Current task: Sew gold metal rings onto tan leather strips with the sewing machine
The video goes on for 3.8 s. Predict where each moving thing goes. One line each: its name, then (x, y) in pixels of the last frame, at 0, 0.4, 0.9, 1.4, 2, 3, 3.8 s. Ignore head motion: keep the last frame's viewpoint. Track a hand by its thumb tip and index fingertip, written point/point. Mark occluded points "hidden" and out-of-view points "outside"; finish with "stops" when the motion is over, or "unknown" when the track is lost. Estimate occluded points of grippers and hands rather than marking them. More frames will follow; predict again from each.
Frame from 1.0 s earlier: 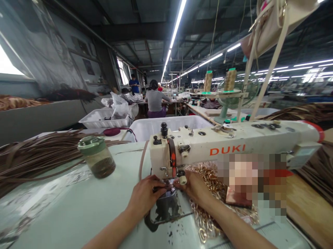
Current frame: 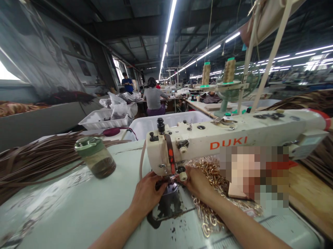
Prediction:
tan leather strip: (142, 159) (143, 159) (144, 162) (117, 244) outside (134, 210) (144, 228)
metal thread snips: hidden hidden hidden hidden hidden (150, 237) outside
left hand: (164, 183)/(166, 181) (164, 184)/(167, 182) (164, 184)/(168, 182) (176, 221)/(175, 230) (172, 206)/(170, 211) (162, 183)/(167, 183) (168, 183)/(166, 181)

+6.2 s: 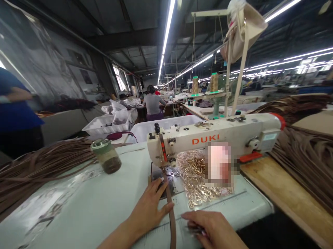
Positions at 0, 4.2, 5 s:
tan leather strip: (171, 211) (173, 214) (171, 198)
left hand: (172, 203)/(168, 182) (169, 219)/(168, 186) (167, 212)/(170, 187)

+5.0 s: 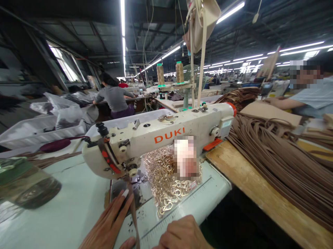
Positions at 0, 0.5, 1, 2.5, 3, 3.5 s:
smartphone with lit screen: (186, 158) (186, 158) (186, 159) (51, 197) (44, 193) (39, 190)
metal thread snips: hidden (181, 240) hidden hidden hidden (132, 217)
right hand: outside/(169, 248) (167, 234)/(178, 235) (195, 168)/(204, 158) outside unknown

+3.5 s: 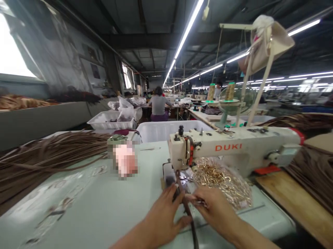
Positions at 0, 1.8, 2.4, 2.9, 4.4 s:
tan leather strip: hidden (187, 197) (188, 204) (186, 201) (176, 175)
right hand: (188, 196)/(193, 206) (194, 194)/(188, 192) (205, 195)/(186, 190) (205, 195)/(186, 191) (194, 197)/(190, 192)

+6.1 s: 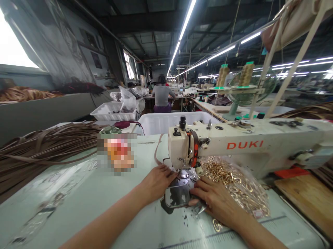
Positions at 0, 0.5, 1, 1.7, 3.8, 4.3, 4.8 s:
tan leather strip: (156, 154) (149, 167) (141, 170) (145, 201) (146, 198) (148, 198) (149, 195)
metal thread snips: (201, 208) (200, 207) (201, 207) (200, 204) hidden hidden (205, 214)
left hand: (170, 182)/(178, 175) (170, 188)/(177, 177) (168, 184)/(177, 181) outside/(183, 185) (193, 248)/(178, 184) (187, 246)/(180, 187) (187, 245)/(181, 187)
right hand: (192, 202)/(190, 195) (191, 202)/(190, 194) (192, 203)/(190, 194) (200, 198)/(191, 197) unknown

